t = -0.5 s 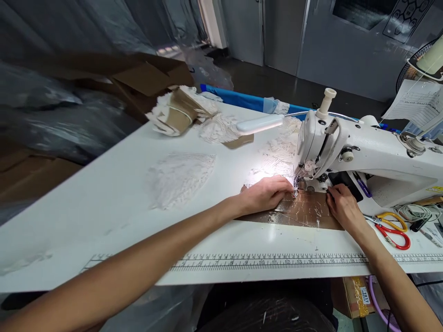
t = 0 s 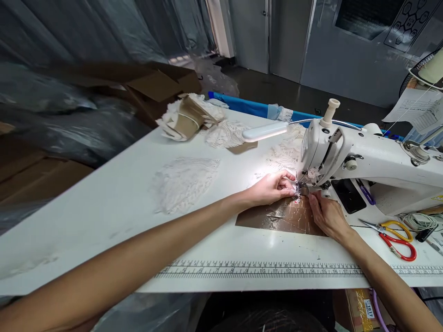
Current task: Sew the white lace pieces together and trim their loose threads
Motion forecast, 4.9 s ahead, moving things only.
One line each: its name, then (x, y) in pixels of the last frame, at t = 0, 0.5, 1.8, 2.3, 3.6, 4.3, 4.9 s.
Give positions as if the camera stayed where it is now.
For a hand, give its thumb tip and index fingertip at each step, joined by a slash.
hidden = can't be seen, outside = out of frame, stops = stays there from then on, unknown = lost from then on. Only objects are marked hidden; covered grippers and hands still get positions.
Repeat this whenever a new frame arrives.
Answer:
white lace piece: (280, 172) (277, 173) (281, 181) stops
blue thread snips: (309, 195) (303, 195) hidden (343, 215) stops
left hand: (296, 193)/(292, 184) (292, 191)/(293, 181) (288, 201)/(289, 200) (291, 197)/(293, 201) (293, 197)/(292, 202) stops
right hand: (307, 197)/(308, 201) (294, 193)/(298, 193) (317, 209)/(310, 206) (299, 212)/(292, 204) (311, 199)/(302, 201) (305, 207)/(292, 198) (307, 205)/(293, 199)

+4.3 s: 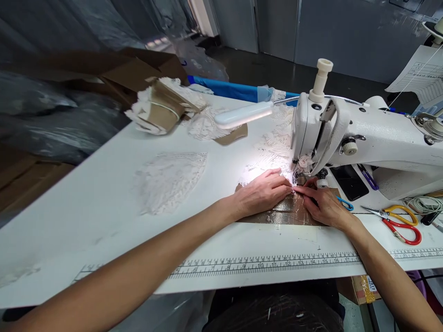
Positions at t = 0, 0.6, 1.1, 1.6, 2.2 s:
left hand: (288, 190)/(290, 195) (289, 190)/(287, 196) (284, 195)/(290, 197) (283, 193)/(288, 194) (286, 199)/(289, 189)
right hand: (303, 197)/(289, 189) (305, 195)/(290, 190) (301, 199)/(290, 191) (301, 198)/(291, 187) (305, 186)/(297, 189)

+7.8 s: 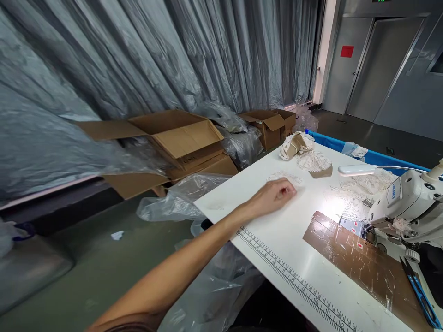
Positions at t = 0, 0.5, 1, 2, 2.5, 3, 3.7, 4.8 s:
white lace piece: (291, 187) (313, 241) (322, 247) (344, 243) (351, 235) (346, 228) stops
left hand: (295, 193)/(293, 199) (314, 210)/(310, 216) (326, 219)/(321, 222) (351, 225)/(347, 227) (360, 245)/(358, 240) (359, 248)/(354, 251) (359, 247)/(358, 253) (354, 249)/(356, 256)

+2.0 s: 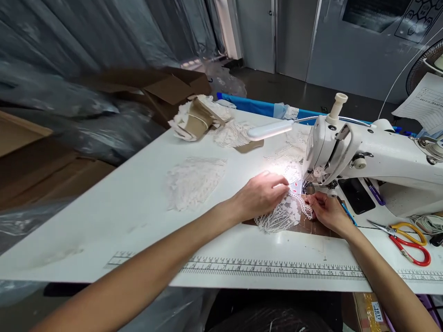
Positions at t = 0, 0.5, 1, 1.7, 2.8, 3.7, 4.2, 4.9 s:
white lace piece: (285, 208) (290, 199) (285, 194) (287, 199) (286, 197) (286, 193) stops
left hand: (287, 190)/(285, 193) (297, 206)/(296, 201) (297, 208)/(295, 211) (296, 207)/(298, 212) (294, 210)/(298, 214) (296, 210)/(296, 204) (298, 201)/(298, 199) (296, 200)/(299, 196)
right hand: (305, 195)/(304, 206) (306, 206)/(304, 204) (310, 205)/(303, 203) (306, 209)/(298, 199) (308, 217)/(294, 213) (307, 219)/(296, 212) (306, 217)/(298, 210) (305, 218)/(296, 206)

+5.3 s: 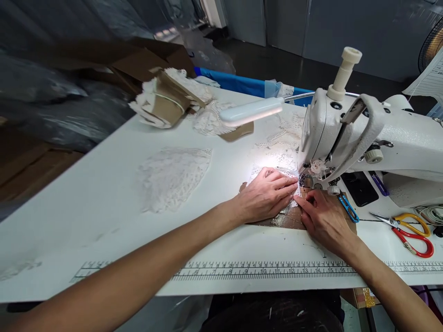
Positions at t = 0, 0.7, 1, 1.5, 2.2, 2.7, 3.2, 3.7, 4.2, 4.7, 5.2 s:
white lace piece: (284, 181) (283, 175) (282, 177) (282, 174) (285, 171) (287, 175) (286, 176) (283, 178) (281, 175) (281, 174) (279, 170)
left hand: (292, 195)/(298, 189) (294, 195)/(298, 191) (294, 194)/(292, 196) (295, 190)/(294, 191) (295, 189)/(288, 191) (299, 190)/(295, 194) (299, 191)/(296, 194) (294, 196)/(289, 200) (296, 195)/(287, 200) (294, 200)/(290, 201) (292, 199)/(291, 200)
right hand: (305, 211)/(293, 198) (304, 207)/(295, 197) (304, 207)/(295, 197) (304, 205)/(295, 189) (319, 192)/(315, 196) (318, 190)/(313, 193) (318, 192)/(314, 197) (318, 193)/(311, 194) (312, 202)/(298, 194) stops

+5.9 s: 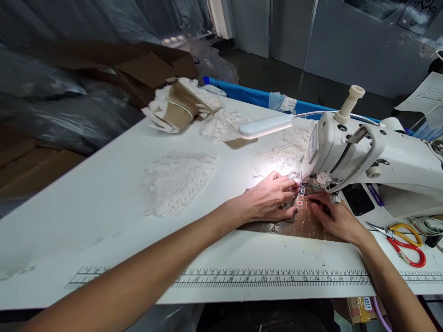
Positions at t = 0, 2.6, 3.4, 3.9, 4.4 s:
white lace piece: hidden (187, 183) (244, 216) (309, 267) (299, 263)
left hand: (296, 203)/(294, 201) (201, 191)/(201, 202) (228, 188)/(230, 195) (301, 269)/(327, 277) (296, 240)/(309, 216)

